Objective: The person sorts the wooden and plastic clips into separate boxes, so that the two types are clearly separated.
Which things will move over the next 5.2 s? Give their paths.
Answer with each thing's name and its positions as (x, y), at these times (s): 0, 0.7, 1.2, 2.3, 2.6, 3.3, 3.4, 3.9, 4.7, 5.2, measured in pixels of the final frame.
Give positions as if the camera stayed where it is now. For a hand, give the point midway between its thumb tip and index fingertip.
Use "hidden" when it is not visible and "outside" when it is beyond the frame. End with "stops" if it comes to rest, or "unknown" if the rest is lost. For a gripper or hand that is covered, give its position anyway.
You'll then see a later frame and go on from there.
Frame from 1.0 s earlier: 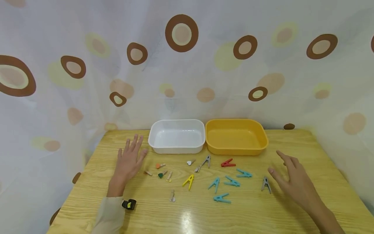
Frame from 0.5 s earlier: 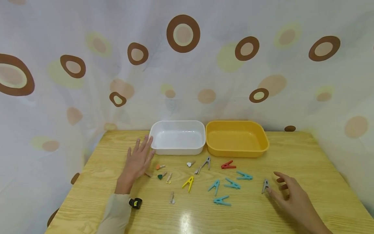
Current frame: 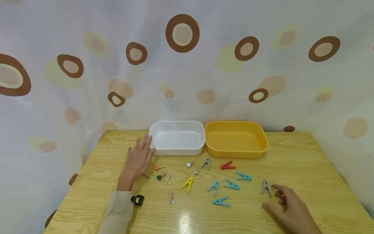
gray plastic clip: (266, 187) (266, 187) (264, 184) (253, 175) (245, 171) (223, 162) (220, 160) (205, 152) (185, 141) (173, 139)
right hand: (267, 190) (265, 188) (267, 187) (257, 177) (250, 174) (230, 164) (228, 163) (213, 154) (194, 143) (184, 140)

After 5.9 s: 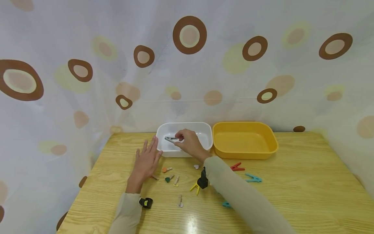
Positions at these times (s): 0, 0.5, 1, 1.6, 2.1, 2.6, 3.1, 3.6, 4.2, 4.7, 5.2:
gray plastic clip: (171, 139) (170, 141) (170, 147) stops
right hand: (180, 139) (178, 141) (179, 140) (182, 141) (192, 144) (213, 152) (232, 160) (246, 166) (254, 172) (257, 177) (257, 176)

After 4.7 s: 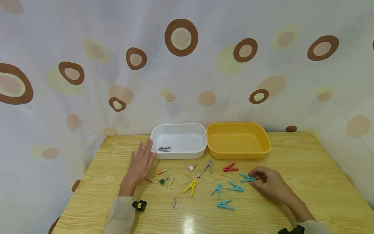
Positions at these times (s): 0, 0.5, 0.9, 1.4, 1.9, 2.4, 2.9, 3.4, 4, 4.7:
light blue plastic clip: (248, 178) (248, 177) (243, 175) (229, 170) (210, 164) (195, 150) (186, 141) (182, 141) (179, 142) (179, 147)
right hand: (250, 176) (250, 175) (246, 173) (232, 169) (215, 163) (201, 150) (192, 141) (188, 140) stops

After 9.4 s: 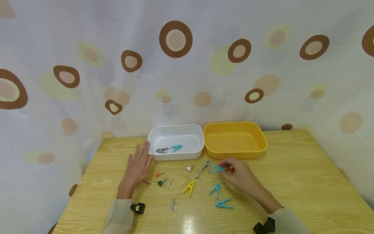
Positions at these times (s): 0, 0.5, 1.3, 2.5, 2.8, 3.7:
light blue plastic clip: (220, 169) (208, 154) (195, 143) (188, 142) (188, 143) (187, 148)
right hand: (222, 168) (212, 153) (200, 142) (194, 141) (194, 142) (201, 137)

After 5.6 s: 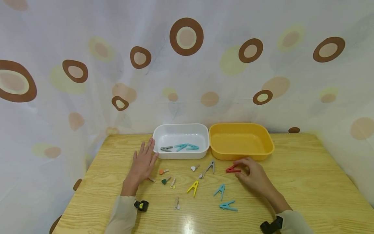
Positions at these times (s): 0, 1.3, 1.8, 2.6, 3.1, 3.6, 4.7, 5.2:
red plastic clip: (233, 170) (230, 170) (224, 167) (209, 156) (198, 149) (187, 144) (172, 137) (168, 136)
right hand: (236, 167) (238, 168) (233, 166) (218, 157) (207, 149) (197, 144) (181, 135) (176, 135)

